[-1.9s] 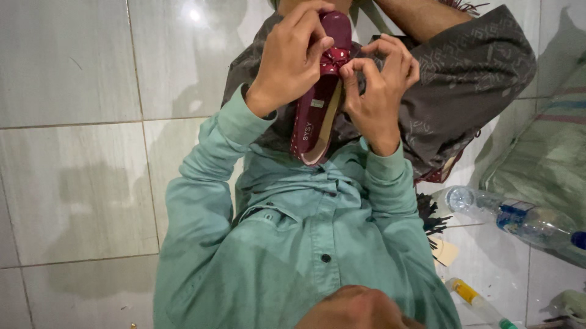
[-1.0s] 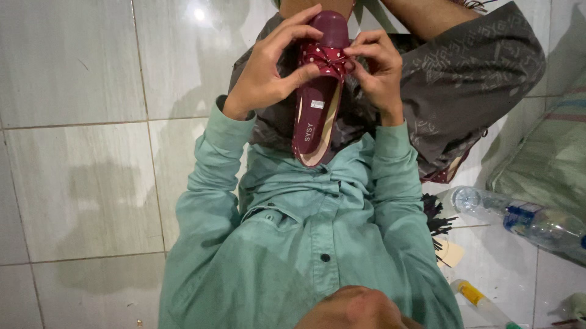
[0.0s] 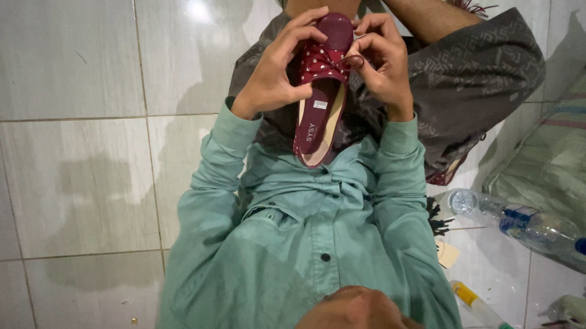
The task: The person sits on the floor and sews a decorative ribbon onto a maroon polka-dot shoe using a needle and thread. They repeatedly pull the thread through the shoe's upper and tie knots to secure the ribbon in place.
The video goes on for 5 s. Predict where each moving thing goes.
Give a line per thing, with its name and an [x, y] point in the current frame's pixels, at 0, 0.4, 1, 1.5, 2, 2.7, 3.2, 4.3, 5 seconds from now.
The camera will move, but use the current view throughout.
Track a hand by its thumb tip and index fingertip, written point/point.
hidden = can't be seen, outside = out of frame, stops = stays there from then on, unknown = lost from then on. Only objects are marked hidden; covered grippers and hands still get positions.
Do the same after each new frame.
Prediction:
left hand: [313, 86]/[322, 43] [314, 85]/[322, 44] [322, 69]/[324, 40] [323, 61]/[321, 49] [318, 54]/[313, 46] [312, 55]/[309, 47] [321, 56]/[315, 48] [316, 80]/[317, 35] [334, 66]/[333, 54]
right hand: [350, 51]/[352, 54] [348, 51]/[352, 56] [367, 61]/[364, 54] [370, 63]/[365, 60] [354, 64]/[354, 64] [353, 62]/[352, 64] [335, 59]/[342, 47] [354, 53]/[354, 44] [349, 53]/[354, 49]

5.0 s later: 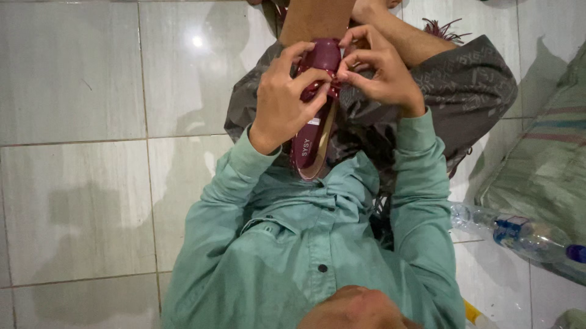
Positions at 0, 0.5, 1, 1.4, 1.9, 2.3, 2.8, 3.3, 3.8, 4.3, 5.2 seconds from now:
maroon polka-dot shoe with bow: [316, 108] [323, 108] [330, 104] [326, 108] [309, 110] [294, 145] [282, 131] [277, 140] [269, 145] [320, 129] [458, 118]
maroon polka-dot shoe: hidden hidden hidden hidden hidden hidden hidden hidden hidden [310, 44] [340, 29]
left hand: [325, 88]/[324, 78] [328, 88]/[326, 77] [317, 86]/[315, 72] [318, 94]/[314, 72] [309, 124]/[287, 79] [309, 112]/[304, 80] [295, 93]/[282, 71] [302, 96]/[286, 74] [308, 112]/[290, 83] [330, 96]/[322, 70] [335, 50]/[320, 43]
right hand: [339, 77]/[343, 73] [344, 72]/[344, 67] [358, 91]/[356, 88] [349, 85]/[346, 85] [338, 99]/[337, 96] [324, 123]/[320, 104] [323, 126]/[324, 118] [342, 98]/[340, 91] [327, 120]/[327, 101] [368, 127]/[364, 115] [450, 140]/[456, 131]

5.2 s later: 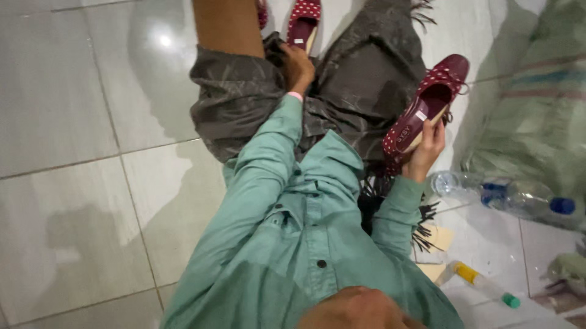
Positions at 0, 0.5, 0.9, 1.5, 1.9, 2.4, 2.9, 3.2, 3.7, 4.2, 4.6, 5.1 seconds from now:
maroon polka-dot shoe with bow: [427, 108] [468, 102] stops
maroon polka-dot shoe: [303, 26] [331, 37] [306, 146] [301, 143] [305, 143] [296, 131] [286, 149] [285, 142] [286, 143] [290, 133] stops
bundle of maroon laces: [421, 13] [421, 13] outside [415, 7] outside outside [347, 75] [335, 75] [340, 85] stops
single maroon lace: hidden hidden hidden hidden hidden hidden hidden hidden hidden [406, 74] [417, 103] [306, 97]
left hand: [302, 48]/[286, 42] [319, 89]/[302, 53] [294, 185]/[284, 148] [335, 130]/[320, 120] [316, 132]/[324, 106] [285, 113]/[298, 76] [282, 130]/[277, 97] [288, 129]/[275, 95] [279, 130]/[283, 102] [326, 186]/[333, 158] [318, 163]/[329, 141] [312, 122]/[325, 109]
right hand: [428, 121]/[433, 111] [420, 13]/outside [391, 22]/[395, 2] [384, 29]/[391, 30] [449, 1]/[437, 9] outside [350, 65]/[350, 59] [334, 79]/[342, 61] [356, 98]/[355, 91] [402, 74]/[407, 66] [430, 109]/[439, 97] [324, 144]/[330, 137]

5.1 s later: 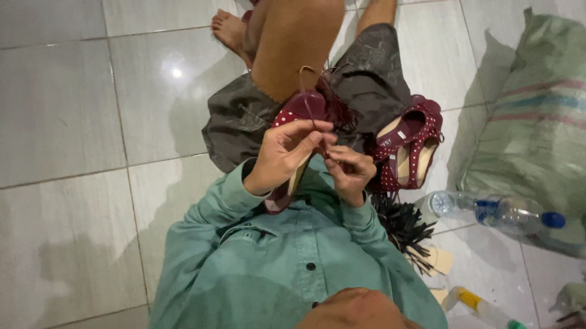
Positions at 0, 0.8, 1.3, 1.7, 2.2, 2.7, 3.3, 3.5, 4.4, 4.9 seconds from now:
maroon polka-dot shoe: [293, 151] [293, 151] [293, 151] [293, 151] [297, 145] [299, 144] stops
single maroon lace: [311, 114] [305, 117] [344, 119] [340, 147] [353, 139] [348, 155] [349, 144] [349, 137] [343, 109] [343, 110]
left hand: [316, 136]/[329, 126] [254, 98]/[263, 92] [286, 122]/[282, 113] [334, 170]/[347, 175] [303, 173]/[301, 142] [307, 150]/[312, 134] [314, 142]/[320, 137] [314, 141]/[320, 134] [304, 140]/[312, 134] [308, 140]/[320, 137]
right hand: [326, 158]/[332, 152] [373, 146]/[380, 146] [392, 129]/[403, 122] [349, 154]/[330, 155] [343, 138]/[345, 129] [321, 136]/[321, 129] [318, 137]/[316, 122] [322, 130]/[319, 112] [320, 125]/[332, 89] [319, 127]/[333, 89]

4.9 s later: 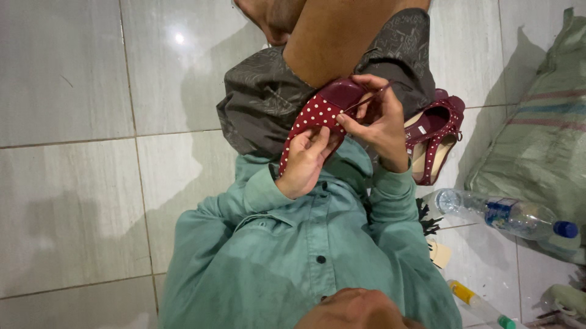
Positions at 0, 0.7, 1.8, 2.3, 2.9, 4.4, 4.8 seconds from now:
maroon polka-dot shoe: [316, 130] [320, 128] [337, 139] [337, 145] [332, 136] [320, 152] [317, 146]
single maroon lace: [364, 101] [351, 127] [350, 119] [350, 121] [360, 97] [366, 80] [374, 124]
left hand: [322, 129]/[335, 128] [325, 127]/[338, 124] [326, 176]/[336, 165] [336, 129]/[350, 114] [333, 129]/[347, 126] [327, 146]/[327, 139] [339, 116]/[337, 112]
right hand: [337, 118]/[356, 77] [339, 130]/[353, 120] [344, 123]/[353, 117] [344, 126]/[354, 121] [367, 85]/[361, 72] [408, 48]/[408, 29] [455, 155]/[435, 152]

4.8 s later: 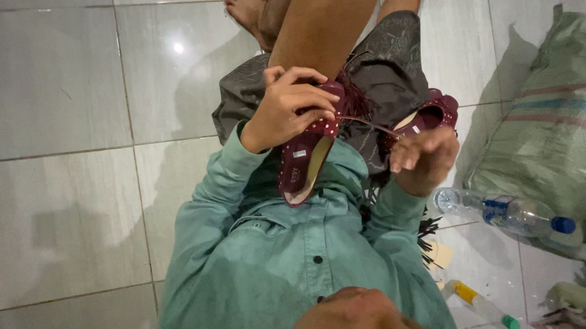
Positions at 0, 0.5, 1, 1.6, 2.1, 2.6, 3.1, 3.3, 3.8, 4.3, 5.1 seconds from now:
maroon polka-dot shoe: [309, 144] [308, 142] [311, 143] [309, 142] [314, 143] [323, 145] [323, 147] [320, 147] [308, 144] stops
single maroon lace: [366, 122] [370, 148] [370, 116] [321, 128] [313, 124] [321, 119] [318, 120] [315, 120] [305, 121] [312, 119] [352, 147]
left hand: [331, 115]/[328, 112] [339, 118]/[332, 113] [339, 119]/[334, 113] [336, 120]/[332, 112] [336, 116]/[339, 106] [337, 114]/[340, 106] [335, 118]/[340, 109] [331, 117]/[335, 107] [328, 120]/[328, 110] [327, 120]/[324, 109] [326, 115]/[324, 111]
right hand: [446, 150]/[426, 148] [417, 195]/[420, 191] [371, 159]/[379, 155] [315, 141]/[316, 139] [323, 134]/[323, 134] [327, 134]/[329, 130] [322, 137]/[324, 136] [325, 139]/[324, 135] [311, 133]/[313, 135] [328, 130]/[338, 120] [385, 160]/[389, 162]

